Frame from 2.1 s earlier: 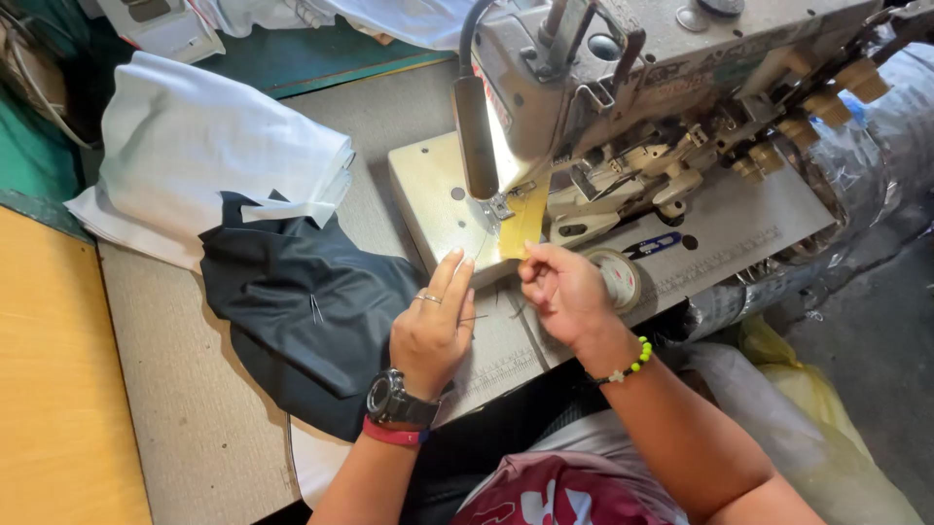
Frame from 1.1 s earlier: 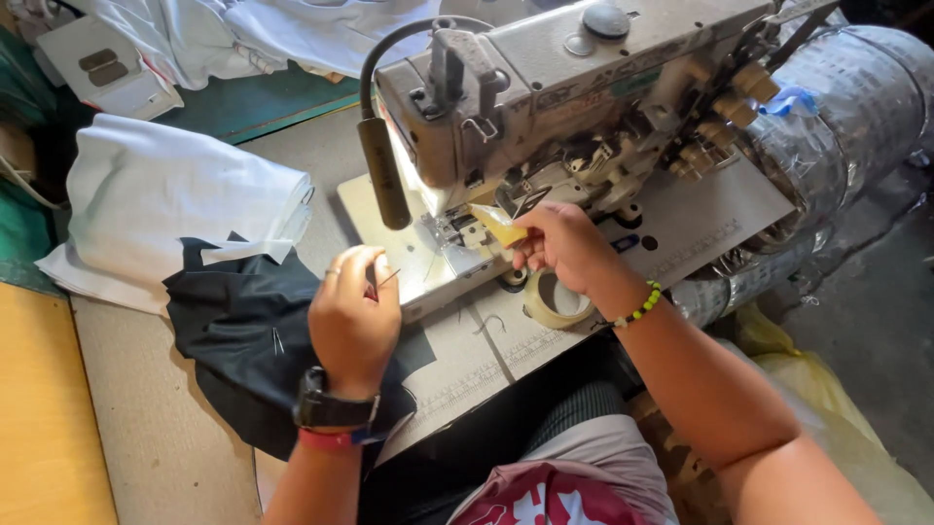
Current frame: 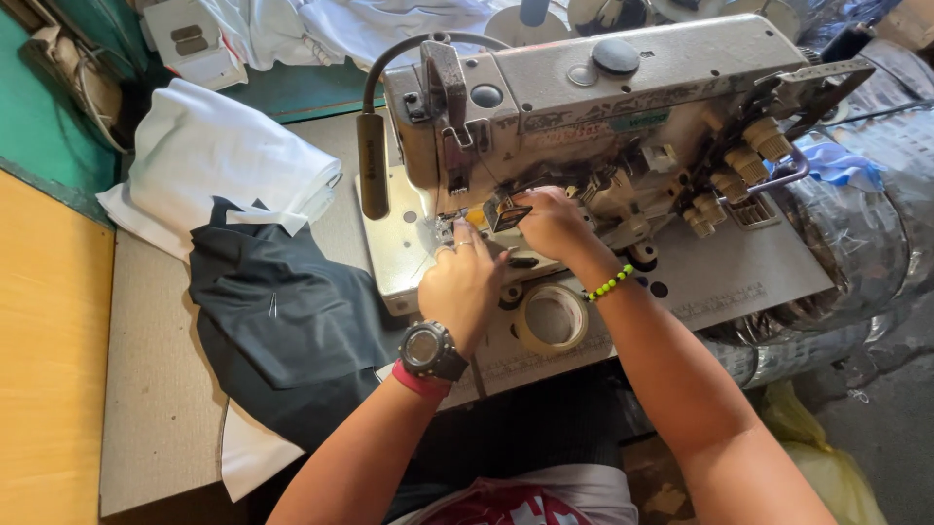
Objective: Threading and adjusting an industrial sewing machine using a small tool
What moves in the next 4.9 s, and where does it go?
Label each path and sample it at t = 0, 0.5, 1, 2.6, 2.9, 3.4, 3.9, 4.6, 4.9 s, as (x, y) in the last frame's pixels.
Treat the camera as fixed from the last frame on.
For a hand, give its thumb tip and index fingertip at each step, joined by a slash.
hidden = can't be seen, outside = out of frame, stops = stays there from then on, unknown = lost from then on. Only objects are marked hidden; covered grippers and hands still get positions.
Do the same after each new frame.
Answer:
right hand: (517, 209)/(516, 219) (548, 206)/(550, 208) (550, 193)/(542, 182) outside (734, 403)/(742, 396) (561, 227)/(551, 220) (571, 216)/(563, 212) (533, 238)/(535, 229) (519, 254)/(525, 223)

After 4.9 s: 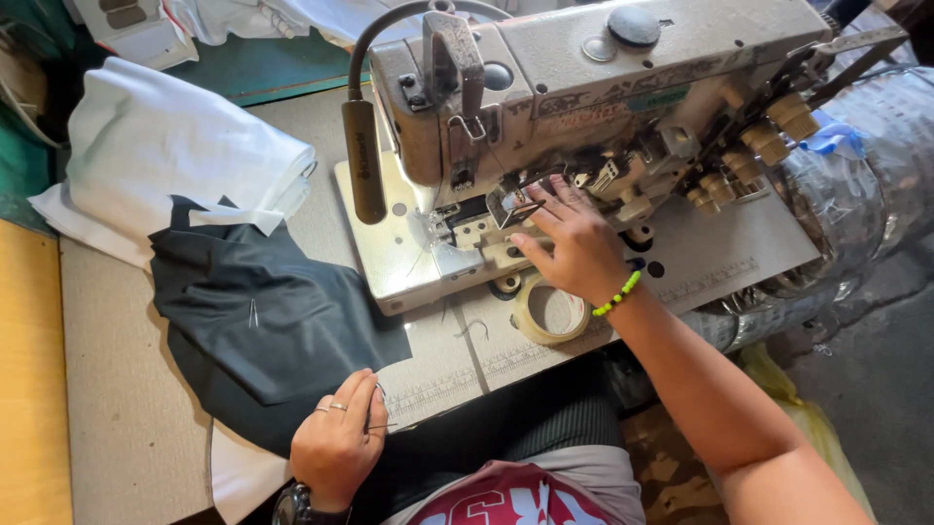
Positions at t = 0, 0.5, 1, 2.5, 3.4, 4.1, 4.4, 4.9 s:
red-handled screwdriver: (368, 427) hidden hidden (578, 415) (581, 367) (497, 376) (509, 382) (479, 375)
left hand: (374, 390)/(374, 377) (377, 392)/(375, 380) (369, 390)/(368, 377) (562, 434)/(545, 366) (206, 394)/(206, 382) (252, 305)/(248, 311) (239, 298)/(241, 308) (368, 232)/(368, 212)
right hand: (514, 241)/(518, 208) (541, 187)/(579, 222) (507, 203)/(544, 209) (571, 428)/(562, 413) (575, 379)/(571, 365) (497, 396)/(494, 379) (511, 404)/(508, 383) (480, 396)/(479, 374)

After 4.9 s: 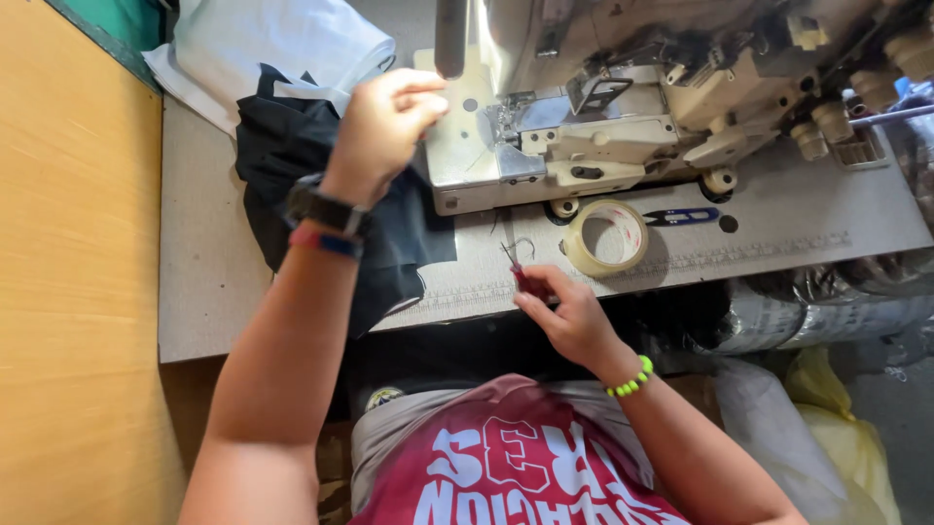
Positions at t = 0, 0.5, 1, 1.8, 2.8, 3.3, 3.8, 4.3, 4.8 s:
red-handled screwdriver: (522, 280) (529, 251) stops
left hand: (442, 108)/(445, 89) (488, 104)/(472, 105) (507, 106)/(483, 103) (505, 111)/(489, 115) (506, 118)/(504, 111) stops
right hand: (520, 299)/(523, 280) (526, 269)/(523, 256) stops

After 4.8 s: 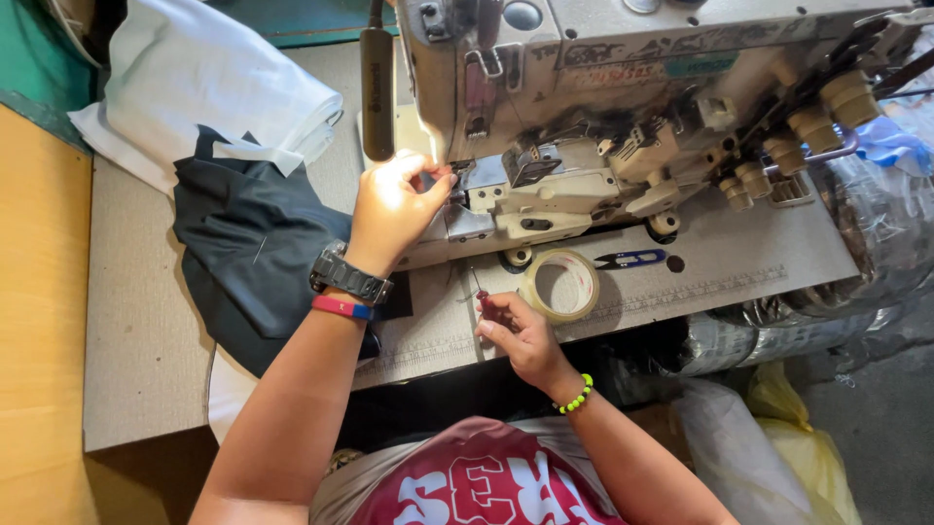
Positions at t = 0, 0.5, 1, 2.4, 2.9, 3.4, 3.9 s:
left hand: (450, 178)/(444, 176) (450, 176)/(444, 179) (453, 180)/(445, 182) (449, 172)/(434, 192) (452, 175)/(432, 184) (451, 172)/(436, 181) (449, 173)/(429, 182)

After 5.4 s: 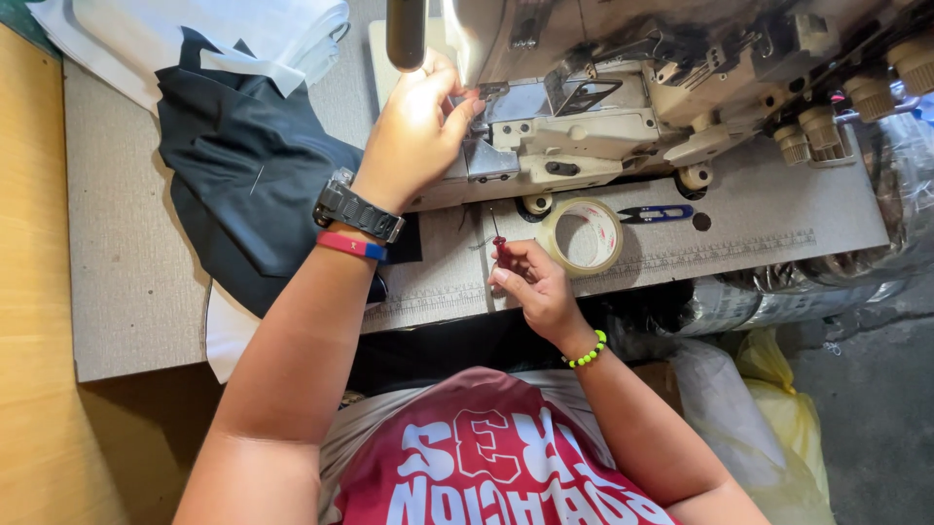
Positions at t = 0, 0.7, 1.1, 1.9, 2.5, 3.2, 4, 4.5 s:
red-handled screwdriver: (502, 252) (503, 253) (501, 254) (501, 253) (508, 234) (518, 172) (518, 168) (511, 158)
left hand: (476, 100)/(455, 109) (452, 103)/(455, 111) (464, 109)/(456, 111) (477, 103)/(460, 108) stops
right hand: (498, 272)/(497, 259) (500, 273)/(497, 259) (498, 273)/(496, 260) (497, 273)/(497, 259) (509, 248)/(509, 227) (512, 180)/(518, 152) (515, 175)/(518, 148) (502, 163)/(513, 146)

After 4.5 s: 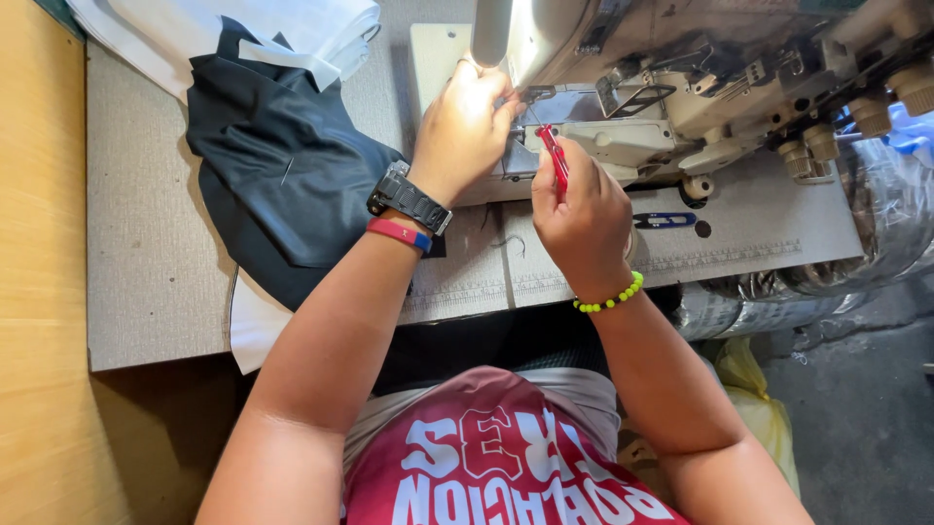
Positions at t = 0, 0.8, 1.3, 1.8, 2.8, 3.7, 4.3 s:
red-handled screwdriver: (555, 155) (557, 152) (550, 146) (543, 134) hidden (536, 127) (545, 136)
right hand: (546, 159)/(558, 144) (536, 148)/(561, 130) (544, 152)/(545, 127) (543, 145)/(556, 163) (529, 135)/(543, 155) (534, 131)/(537, 138) (534, 124)/(533, 137)

